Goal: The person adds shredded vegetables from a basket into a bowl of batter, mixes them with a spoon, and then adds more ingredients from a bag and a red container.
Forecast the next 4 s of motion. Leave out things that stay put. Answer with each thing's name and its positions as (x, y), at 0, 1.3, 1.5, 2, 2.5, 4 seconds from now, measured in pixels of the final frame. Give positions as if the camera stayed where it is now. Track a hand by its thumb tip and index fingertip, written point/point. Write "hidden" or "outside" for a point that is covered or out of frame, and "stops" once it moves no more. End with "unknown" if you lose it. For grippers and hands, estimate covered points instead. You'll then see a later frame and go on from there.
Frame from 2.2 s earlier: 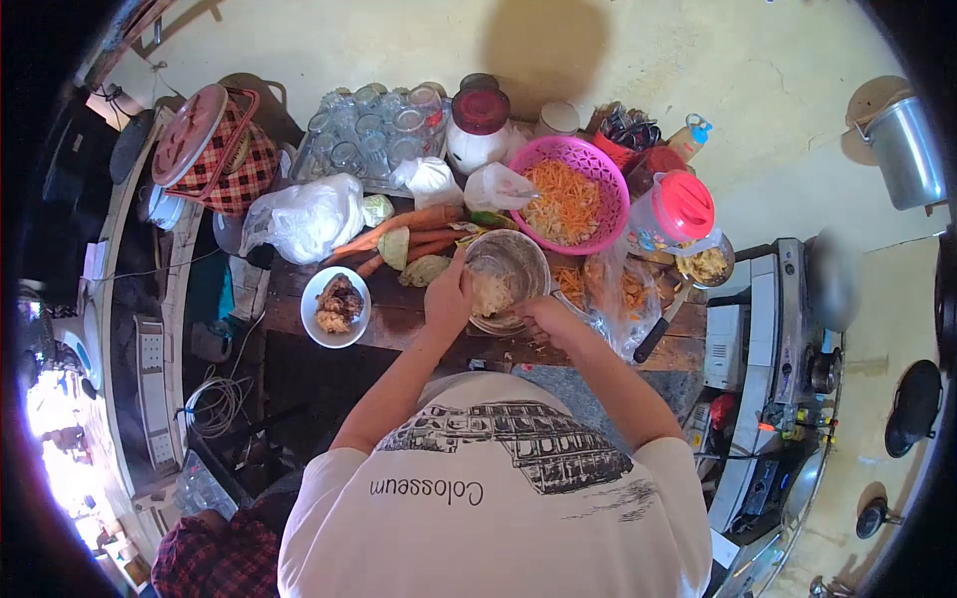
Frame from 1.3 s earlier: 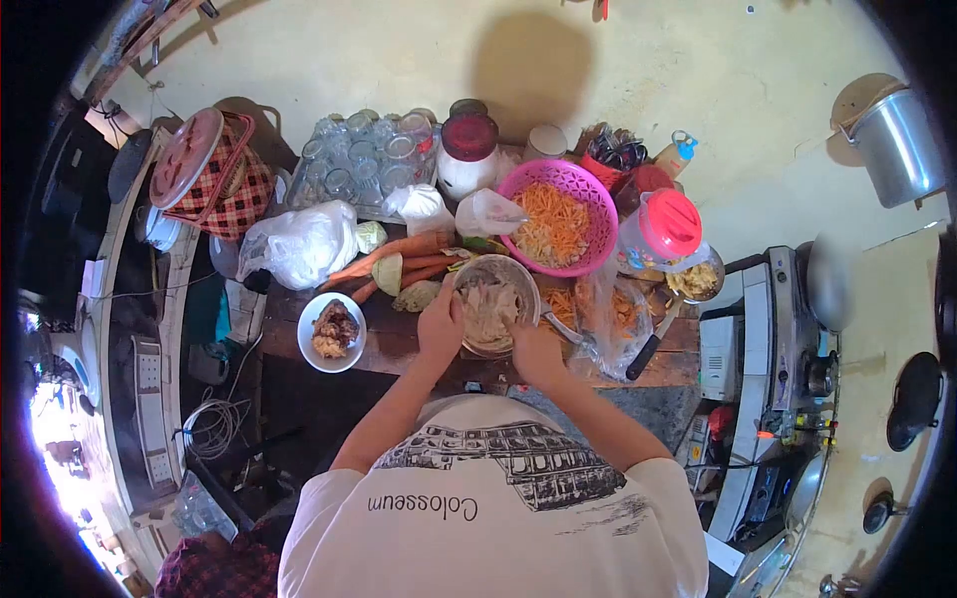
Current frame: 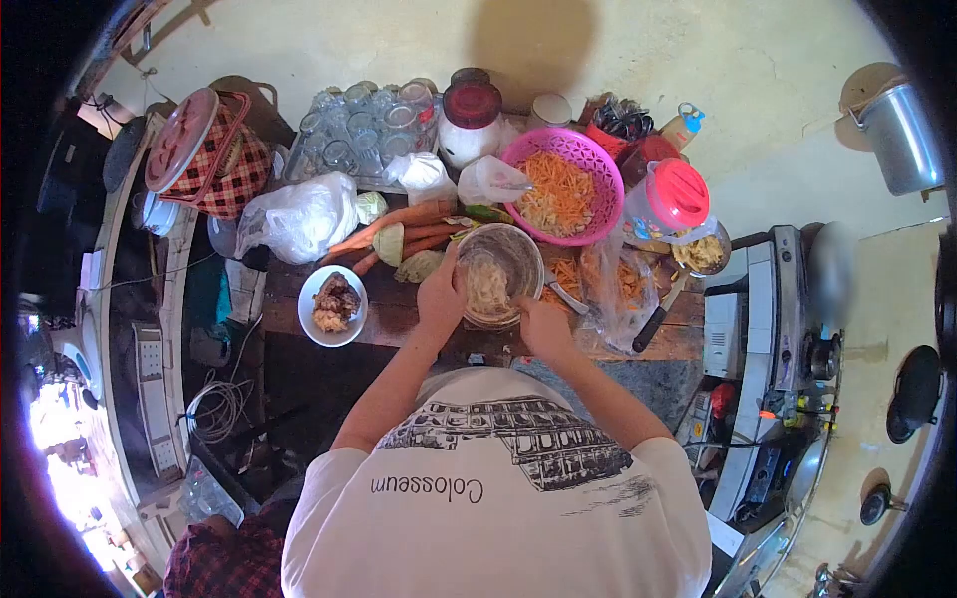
metal spoon: (505, 303) (507, 313) (528, 283) (499, 276) (505, 269) (511, 291)
left hand: (460, 268)/(454, 243) (458, 267)/(452, 242) (457, 269)/(451, 242) (456, 267)/(451, 242) (454, 269)/(449, 245) (442, 225)/(446, 213)
right hand: (524, 315)/(515, 302) (519, 329)/(521, 323) (538, 295)/(539, 288) (518, 288)/(509, 284) (516, 288)/(507, 281) (536, 300)/(547, 288)

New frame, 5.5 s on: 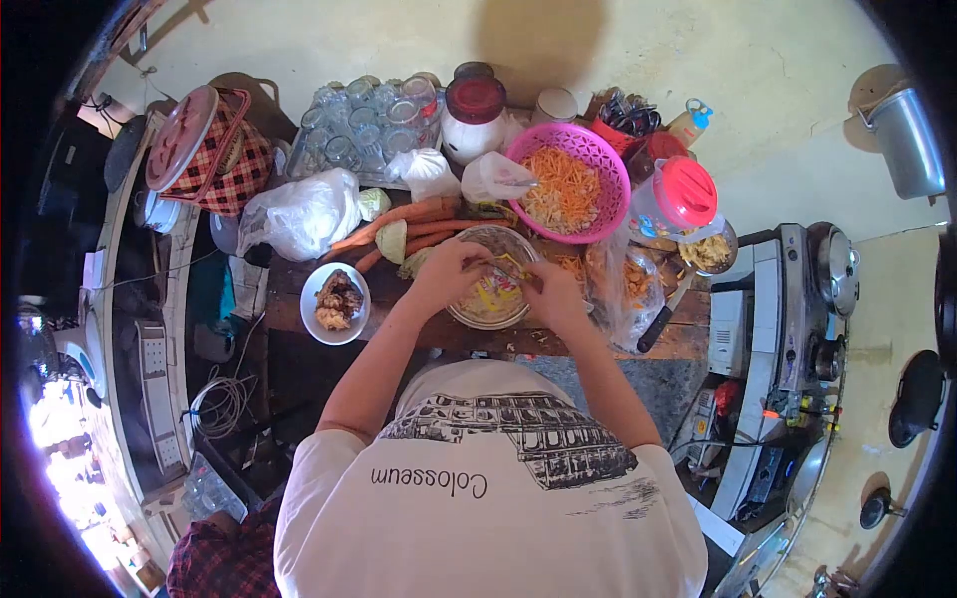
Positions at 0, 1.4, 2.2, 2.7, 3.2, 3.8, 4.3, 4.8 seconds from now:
metal spoon: hidden hidden (521, 286) (520, 274) (503, 315) (525, 274) (504, 274) (504, 287)
yellow seasoning packet: (501, 274) (486, 266) (484, 212) stops
left hand: (487, 271)/(488, 258) (472, 272)/(467, 262) (453, 207)/(455, 202) (445, 266)/(439, 256) (445, 266)/(444, 246) (449, 270)/(446, 246) (455, 269)/(452, 245) (447, 269)/(446, 248)
right hand: (524, 287)/(526, 271) (510, 276)/(511, 263) (543, 284)/(550, 264) (531, 280)/(531, 280) (527, 322)/(528, 324) (539, 278)/(542, 282) (517, 281)/(514, 278) (512, 293)/(512, 288)

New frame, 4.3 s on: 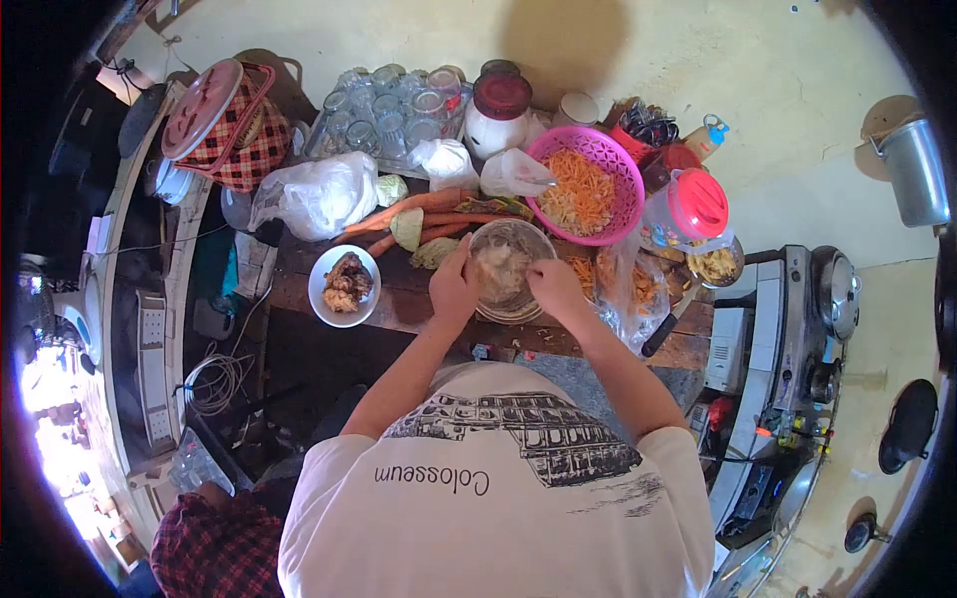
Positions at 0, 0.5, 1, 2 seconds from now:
metal spoon: (517, 269) (516, 281) (501, 261) (507, 304)
right hand: (530, 276)/(527, 273) (524, 287)/(525, 283) (511, 273)/(512, 268) (525, 318)/(528, 317)

